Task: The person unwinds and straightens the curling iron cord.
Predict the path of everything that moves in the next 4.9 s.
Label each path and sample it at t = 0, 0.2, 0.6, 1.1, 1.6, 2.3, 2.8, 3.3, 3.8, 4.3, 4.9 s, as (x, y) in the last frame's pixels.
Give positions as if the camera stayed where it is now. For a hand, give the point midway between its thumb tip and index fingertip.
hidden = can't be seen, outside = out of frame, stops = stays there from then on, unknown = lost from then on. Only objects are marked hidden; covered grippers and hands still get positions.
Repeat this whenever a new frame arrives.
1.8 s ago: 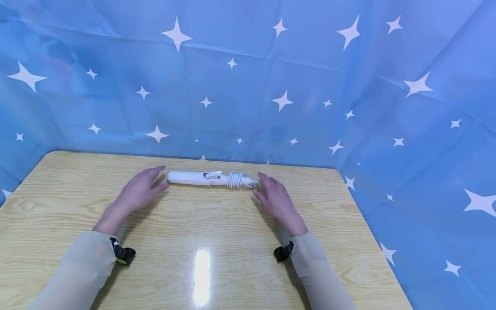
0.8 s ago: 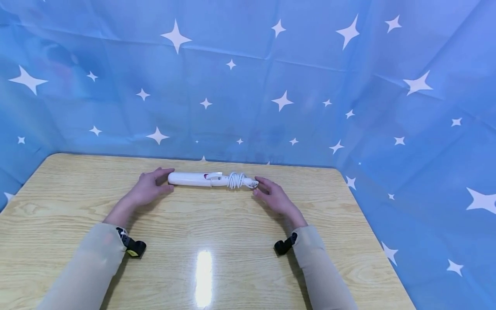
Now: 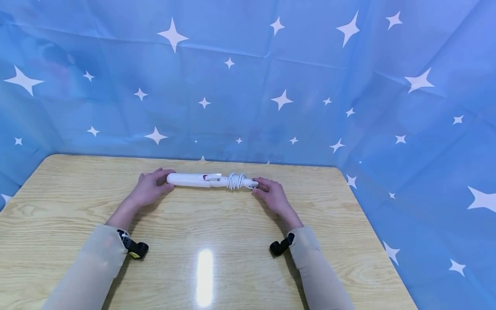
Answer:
white curling iron with cord: (212, 181) (212, 181) (212, 179) (215, 171) (213, 166) (213, 167) (210, 171) stops
left hand: (179, 179) (179, 179) (175, 176) (175, 166) (167, 158) (167, 161) (175, 172) stops
right hand: (259, 185) (259, 186) (261, 184) (271, 176) (275, 173) stops

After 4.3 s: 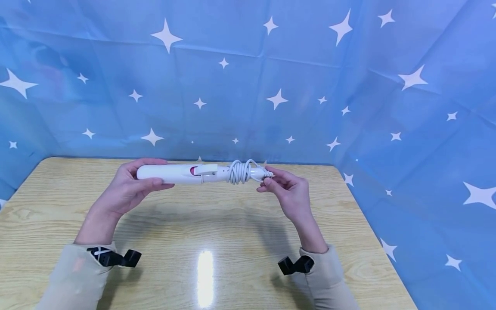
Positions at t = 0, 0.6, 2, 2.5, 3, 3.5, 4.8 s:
white curling iron with cord: (205, 174) (207, 171) (200, 165) (199, 167) (194, 164) (188, 165) (183, 167)
left hand: (169, 173) (171, 172) (164, 168) (163, 167) (158, 166) (151, 165) (145, 165)
right hand: (270, 174) (273, 173) (275, 183) (264, 177) (271, 189) (283, 192) (289, 183)

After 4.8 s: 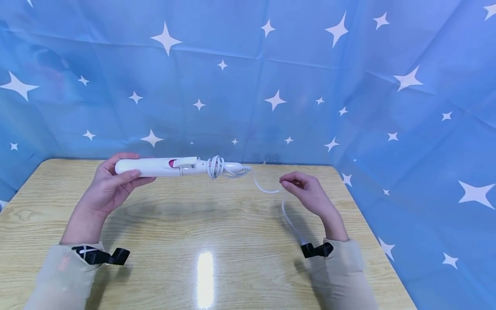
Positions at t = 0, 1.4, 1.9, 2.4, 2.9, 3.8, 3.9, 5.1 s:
white curling iron with cord: (183, 167) (184, 170) (180, 170) (181, 178) (172, 172) stops
left hand: (145, 165) (146, 169) (142, 168) (144, 173) (135, 171) stops
right hand: (287, 182) (257, 169) (257, 183) (272, 174) (295, 167) (284, 168) (282, 166) (257, 179)

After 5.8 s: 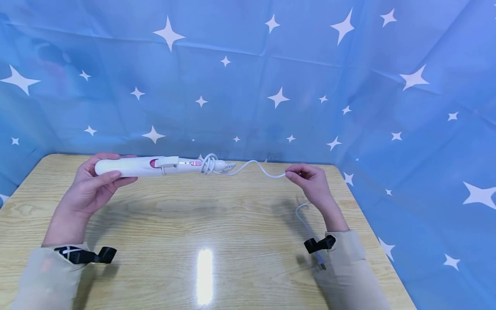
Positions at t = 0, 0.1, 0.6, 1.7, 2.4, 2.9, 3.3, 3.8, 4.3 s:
white curling iron with cord: (165, 166) (166, 166) (166, 165) (168, 168) (165, 172) (165, 170) (150, 164) (152, 163) (153, 168)
left hand: (125, 166) (127, 166) (126, 165) (127, 167) (124, 169) (125, 167) (107, 165) (108, 165) (111, 166)
right hand: (293, 173) (294, 175) (289, 173) (248, 165) (257, 184) (282, 183) (299, 187) (287, 185) (273, 173)

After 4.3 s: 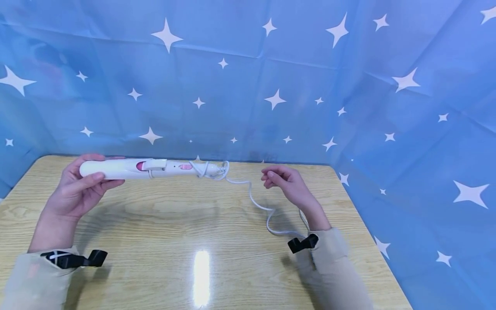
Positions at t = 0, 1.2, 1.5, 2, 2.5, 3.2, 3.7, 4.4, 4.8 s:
white curling iron with cord: (152, 169) (158, 178) (153, 177) (153, 175) (153, 173) (147, 174) (147, 173) (152, 176) (159, 178)
right hand: (271, 174) (237, 168) (244, 171) (263, 184) (272, 183) (277, 188) (269, 187) (253, 166) (239, 166)

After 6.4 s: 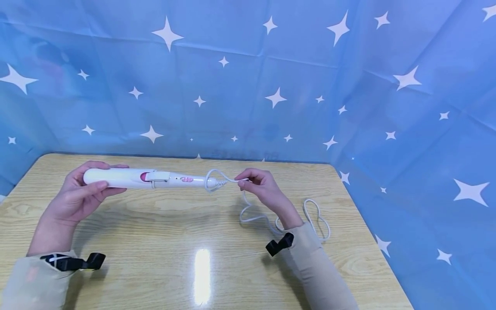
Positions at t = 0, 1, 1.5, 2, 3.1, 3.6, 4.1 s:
white curling iron with cord: (155, 179) (151, 178) (145, 175) (129, 178) (101, 190) (92, 190) (94, 187)
left hand: (115, 175) (110, 177) (103, 178) (87, 177) (56, 180) (38, 178) (45, 179)
right hand: (244, 182) (261, 181) (262, 180) (259, 178) (241, 186) (235, 188) (240, 189)

